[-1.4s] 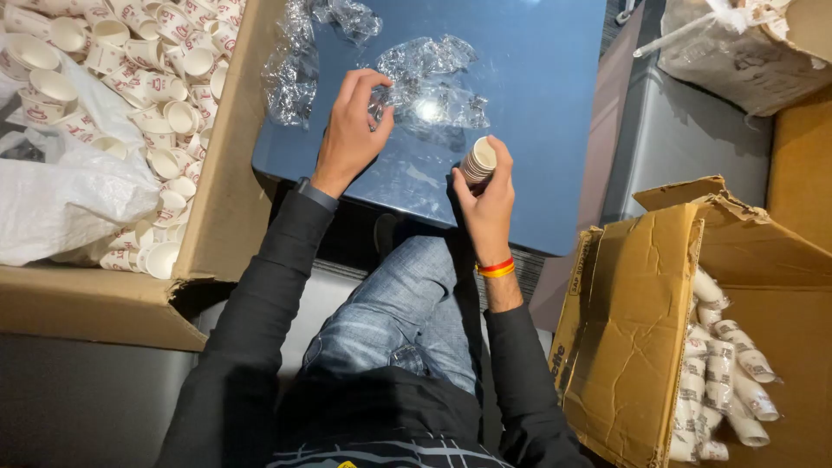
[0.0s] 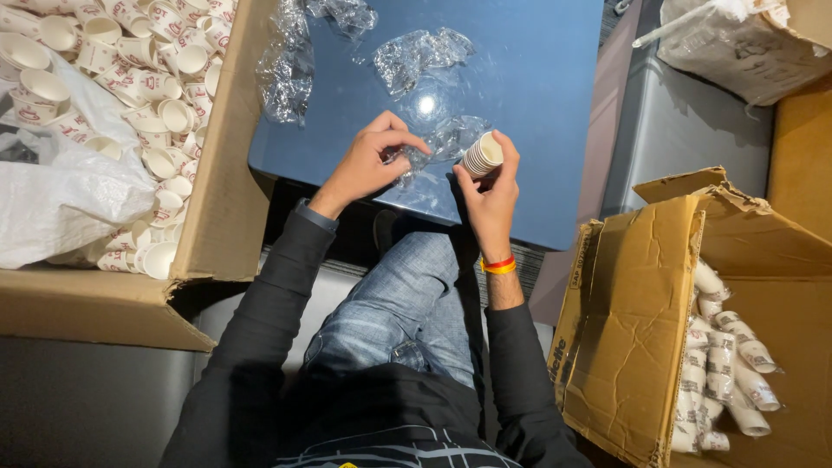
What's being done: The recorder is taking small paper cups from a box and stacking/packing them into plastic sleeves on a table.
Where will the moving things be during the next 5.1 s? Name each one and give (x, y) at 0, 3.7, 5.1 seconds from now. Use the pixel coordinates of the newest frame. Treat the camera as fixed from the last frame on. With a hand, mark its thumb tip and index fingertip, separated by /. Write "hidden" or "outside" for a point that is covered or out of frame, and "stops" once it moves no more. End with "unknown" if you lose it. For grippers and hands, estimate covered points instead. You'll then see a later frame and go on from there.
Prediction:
right hand: (457, 168)/(498, 132) (441, 166)/(498, 126) (513, 164)/(518, 157)

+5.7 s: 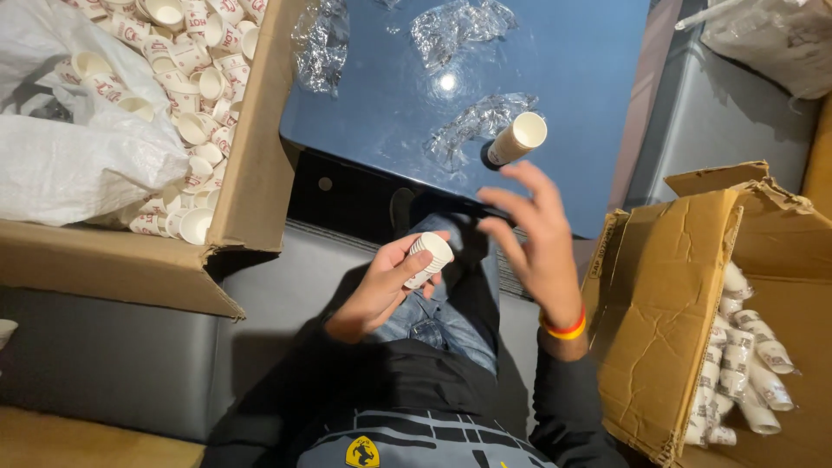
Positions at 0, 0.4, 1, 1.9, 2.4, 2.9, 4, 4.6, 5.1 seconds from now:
short stack of paper cups: (426, 259) (424, 257) (424, 248) (426, 244) (416, 245) stops
white paper cup: hidden (520, 169) (534, 127) hidden hidden hidden hidden hidden hidden
white paper cup: hidden hidden hidden hidden (491, 168) (530, 115) hidden hidden hidden
white paper cup: hidden hidden hidden hidden hidden hidden (559, 112) (530, 122) hidden
left hand: (430, 256)/(448, 242) (431, 253)/(447, 234) (428, 251)/(436, 232) (424, 245)/(437, 229) (416, 240)/(432, 223) (418, 246)/(431, 226) (406, 241)/(426, 224) (413, 248)/(427, 225) (416, 251)/(426, 222)
right hand: (488, 218)/(496, 187) (532, 188)/(537, 181) (449, 266)/(447, 252) (445, 254)/(443, 234) (511, 187)/(513, 178) (538, 152)/(542, 125) (559, 136)/(560, 124) (426, 275)/(424, 254) (470, 233)/(480, 219)

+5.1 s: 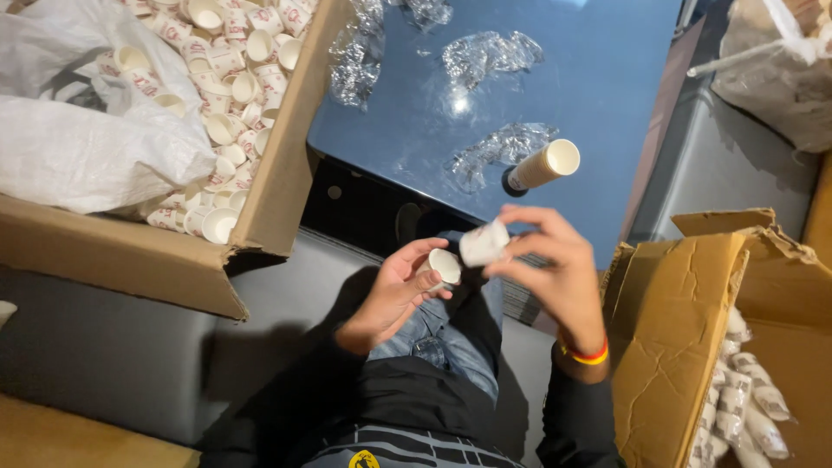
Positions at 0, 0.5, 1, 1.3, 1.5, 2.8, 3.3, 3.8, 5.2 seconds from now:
tall stack of paper cups: (542, 166) (542, 166) (542, 166) (554, 160) (538, 166) (514, 297) (504, 290) (491, 289) (467, 303)
clear plastic sleeve: (494, 152) (494, 152) (494, 152) (494, 152) (485, 177) (455, 321) (433, 341) (439, 323) (464, 305)
short stack of paper cups: (439, 269) (444, 282) (619, 169) (577, 149) hidden hidden hidden hidden hidden
white paper cup: (484, 243) (566, 163) hidden hidden hidden hidden hidden hidden hidden
left hand: (438, 274)/(448, 246) (441, 282)/(451, 258) (487, 210)/(493, 173) (482, 174)/(486, 162) (473, 198)/(460, 198) (486, 356)/(501, 280) (491, 335)/(496, 275) (481, 327)/(488, 288) (460, 294)/(464, 281)
right hand: (495, 262)/(507, 250) (548, 205)/(571, 170) (589, 183)/(611, 168) (562, 168)/(574, 157) (519, 180)/(550, 168) (501, 315)/(547, 285) (496, 306)/(532, 274) (481, 308)/(514, 274) (475, 329)/(483, 310)

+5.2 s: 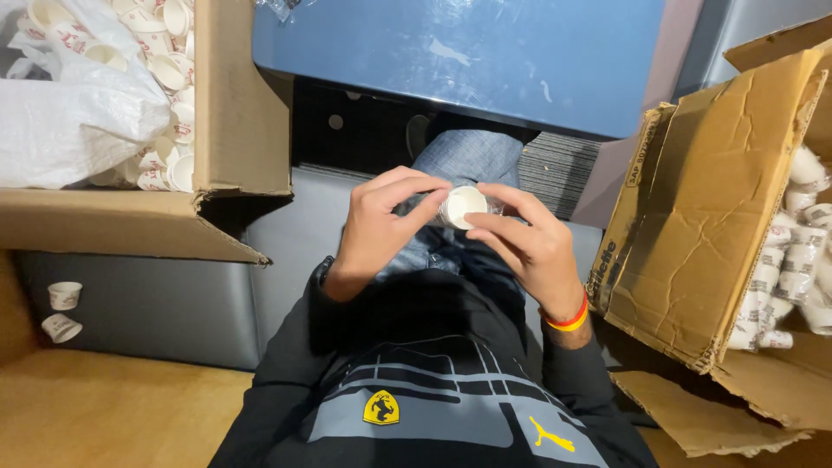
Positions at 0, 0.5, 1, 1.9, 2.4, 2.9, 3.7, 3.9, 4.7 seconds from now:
tall stack of paper cups: (463, 208) (459, 206) (457, 215) (469, 236) (469, 156) (476, 219) (512, 140) (493, 178) (491, 187)
clear plastic sleeve: (465, 211) (469, 204) (457, 208) (472, 234) (474, 166) (477, 215) (513, 142) (494, 190) (494, 192)
left hand: (446, 200)/(449, 184) (443, 187)/(439, 187) (445, 188)/(455, 197) (447, 235)/(449, 222) (454, 207)/(469, 190) (456, 207)/(468, 158) (468, 159)/(480, 135) (451, 225)/(468, 207) (480, 202)/(490, 191)
right hand: (470, 236)/(474, 213) (468, 238)/(476, 221) (470, 226)/(469, 208) (504, 253)/(504, 230) (501, 238)/(503, 217) (495, 229)/(500, 195) (551, 163)/(562, 148) (538, 252)/(539, 232) (505, 212)/(513, 195)

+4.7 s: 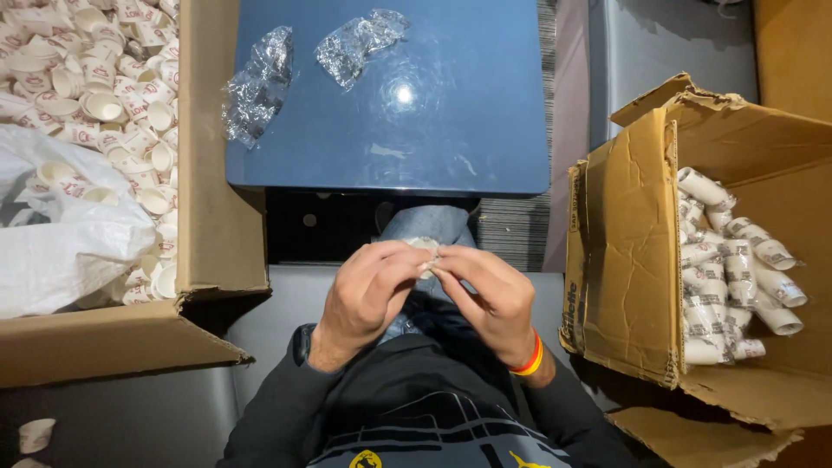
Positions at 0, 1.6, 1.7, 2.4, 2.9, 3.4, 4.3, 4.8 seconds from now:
bunch of paper cups: hidden hidden hidden hidden (340, 254) (363, 218) (361, 254) (382, 272)
white printed paper cup: hidden hidden hidden hidden (338, 221) (376, 182) (409, 168) (409, 168)
few nested paper cups: hidden hidden hidden hidden hidden hidden (393, 211) (440, 166)

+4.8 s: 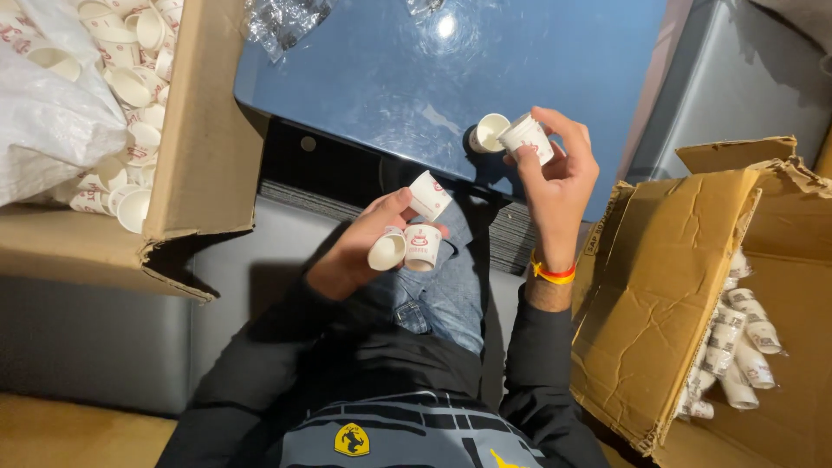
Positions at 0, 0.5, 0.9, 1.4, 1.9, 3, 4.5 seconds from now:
bunch of paper cups: (411, 233) (402, 205) (398, 198) (409, 213) (411, 231) (423, 269) (402, 236)
few nested paper cups: (525, 140) (496, 176) (457, 232) (447, 246) (441, 249) hidden hidden
left hand: (403, 188)/(431, 201) (381, 162)/(421, 166) (369, 162)/(420, 171) (412, 206)/(406, 166) (402, 188)/(429, 182) (420, 259)/(433, 224) (413, 247)/(419, 207)
right hand: (522, 145)/(543, 110) (493, 181)/(515, 179) (437, 243)/(466, 239) (433, 262)/(468, 214) (419, 265)/(447, 215) (427, 317)/(455, 268) (438, 253)/(435, 240)

